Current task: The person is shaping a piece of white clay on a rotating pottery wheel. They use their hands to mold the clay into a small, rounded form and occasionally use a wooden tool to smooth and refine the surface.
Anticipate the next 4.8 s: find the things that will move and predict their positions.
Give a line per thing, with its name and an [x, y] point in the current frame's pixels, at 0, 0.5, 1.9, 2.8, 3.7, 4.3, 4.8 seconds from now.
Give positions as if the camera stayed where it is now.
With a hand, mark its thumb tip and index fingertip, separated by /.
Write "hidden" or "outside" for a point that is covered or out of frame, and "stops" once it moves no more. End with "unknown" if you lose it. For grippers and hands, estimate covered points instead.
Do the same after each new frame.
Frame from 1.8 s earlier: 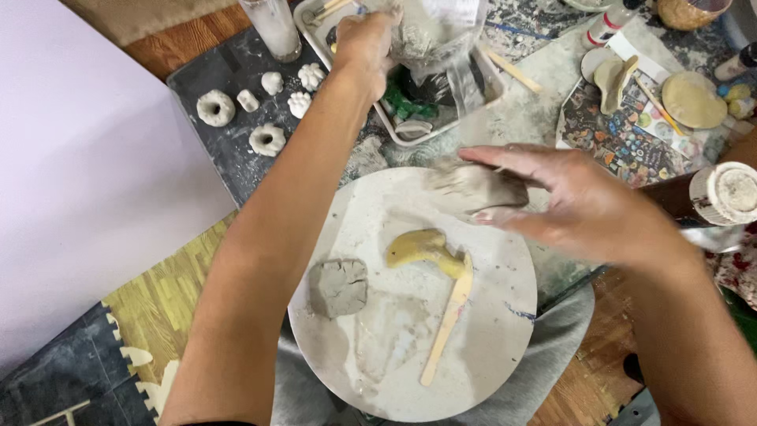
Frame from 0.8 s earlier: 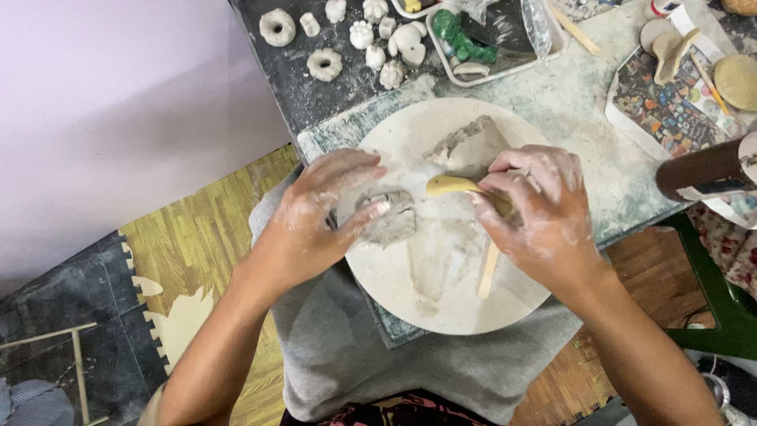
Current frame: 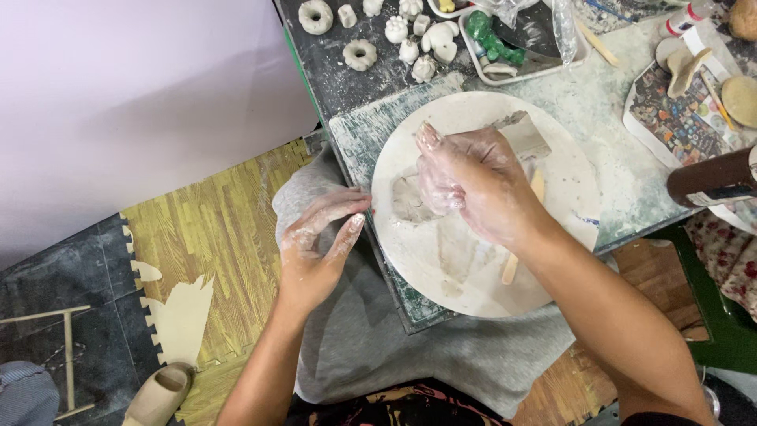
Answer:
flat cracked clay piece: [410, 199] [410, 199] [425, 204] [428, 188] [437, 189] [454, 197] [449, 204]
yellow sponge: hidden hidden [523, 123] [489, 121] stops
left hand: [361, 222]/[364, 206] [367, 226]/[371, 212] [436, 220]/[424, 198] [420, 186]/[423, 170] [413, 188]/[431, 178] [421, 191]/[437, 182] [432, 191]/[449, 186]
right hand: [433, 137]/[460, 186] [431, 131]/[445, 167] [523, 131]/[514, 105] [454, 250]/[468, 189] [432, 275]/[450, 197] [437, 288]/[452, 223] [429, 281]/[467, 195]

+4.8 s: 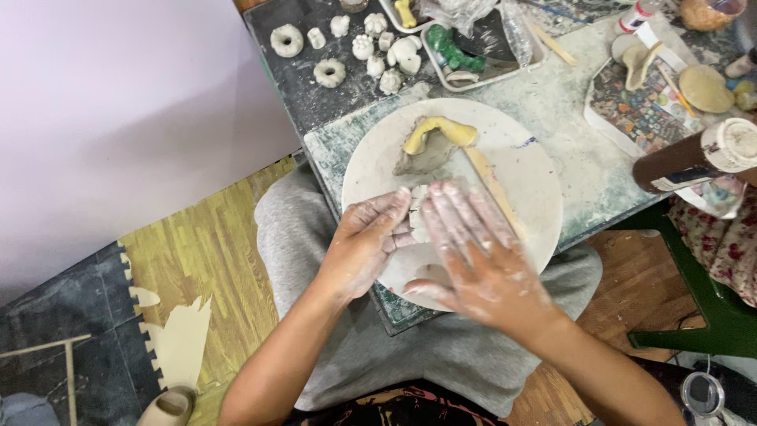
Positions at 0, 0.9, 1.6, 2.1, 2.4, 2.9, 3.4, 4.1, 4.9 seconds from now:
flat cracked clay piece: [419, 213] [418, 208] [431, 206] [426, 209] [428, 210] [438, 228] [436, 236] [440, 247] [439, 248]
left hand: [401, 202]/[418, 195] [393, 213]/[405, 196] [392, 209]/[416, 203] [395, 212]/[419, 209] [403, 213]/[426, 207] [432, 245]/[440, 211] [413, 237]/[417, 206] [425, 249]/[429, 216] [427, 231]/[428, 219]
right hand: [405, 289]/[430, 202] [427, 305]/[438, 224] [411, 326]/[419, 243] [412, 318]/[422, 244] [410, 316]/[424, 247] [460, 253]/[462, 218] [458, 239]/[457, 227] [452, 246]/[447, 226] [451, 247]/[445, 229]

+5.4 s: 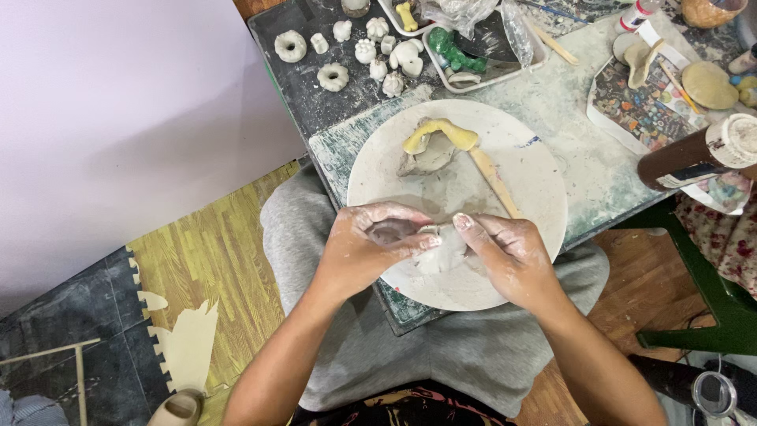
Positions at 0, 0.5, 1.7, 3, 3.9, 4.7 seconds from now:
flat cracked clay piece: [441, 246] [441, 240] [442, 245] [445, 229] stops
right hand: [466, 229]/[452, 240] [455, 238]/[445, 235] [467, 218]/[441, 216] [466, 239]/[462, 214] [452, 244]/[453, 222] [456, 235]/[455, 222]

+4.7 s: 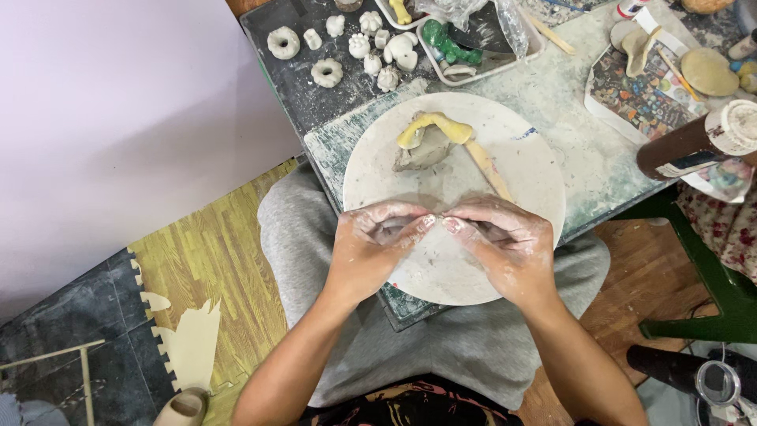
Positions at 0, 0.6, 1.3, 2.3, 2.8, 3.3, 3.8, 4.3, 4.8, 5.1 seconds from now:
left hand: [428, 228]/[428, 209] [415, 225]/[420, 188] [424, 241]/[428, 206] [425, 226]/[429, 203] [426, 212]/[424, 199] [433, 238]/[432, 198] [430, 243]/[433, 191] [416, 229]/[412, 195] [425, 239]/[423, 220] [422, 247]/[419, 213]
right hand: [452, 230]/[451, 217] [469, 229]/[466, 181] [458, 238]/[458, 217] [457, 222]/[457, 206] [451, 223]/[450, 205] [460, 220]/[453, 205] [456, 230]/[456, 196] [454, 248]/[458, 223] [454, 246]/[452, 219] [449, 239]/[451, 218]

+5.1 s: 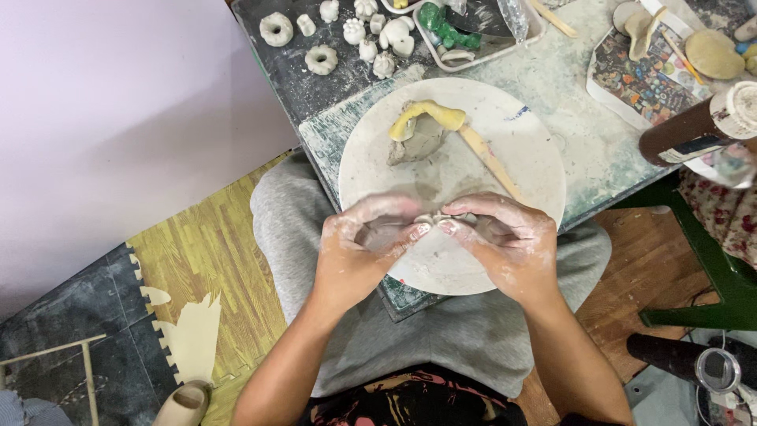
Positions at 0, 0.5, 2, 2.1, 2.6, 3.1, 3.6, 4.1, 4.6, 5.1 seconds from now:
left hand: [421, 238]/[418, 203] [418, 235]/[426, 216] [411, 229]/[411, 205] [413, 245]/[409, 200] [409, 228]/[404, 214] [414, 240]/[412, 219] [420, 235]/[416, 216] [423, 234]/[421, 214] [415, 219]/[411, 197] [423, 228]/[426, 210]
right hand: [449, 230]/[450, 208] [441, 233]/[440, 215] [440, 228]/[441, 210] [444, 225]/[445, 207] [442, 231]/[445, 208] [448, 225]/[449, 206] [443, 229]/[446, 210] [443, 237]/[441, 218] [447, 234]/[453, 192] [452, 229]/[450, 208]

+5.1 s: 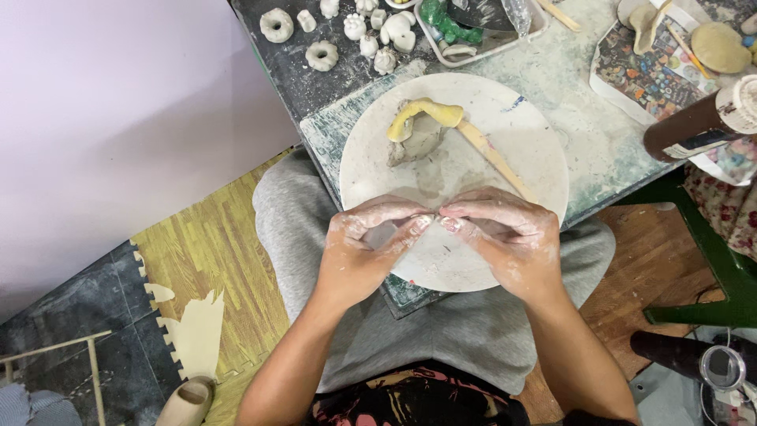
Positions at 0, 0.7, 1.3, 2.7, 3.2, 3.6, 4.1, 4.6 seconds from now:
flat cracked clay piece: [435, 221] [436, 226] [432, 227] [428, 221] [431, 219] [425, 215] [439, 220] [412, 212]
left hand: [422, 227]/[426, 209] [421, 239]/[423, 215] [423, 246]/[421, 215] [417, 208]/[418, 196] [428, 230]/[422, 204] [432, 225]/[432, 199] [412, 263]/[407, 188] [398, 232]/[398, 192]
right hand: [452, 228]/[450, 207] [449, 237]/[456, 212] [446, 239]/[454, 212] [446, 231]/[452, 203] [454, 230]/[455, 210] [449, 221]/[444, 194] [453, 236]/[464, 238] [446, 232]/[441, 202]

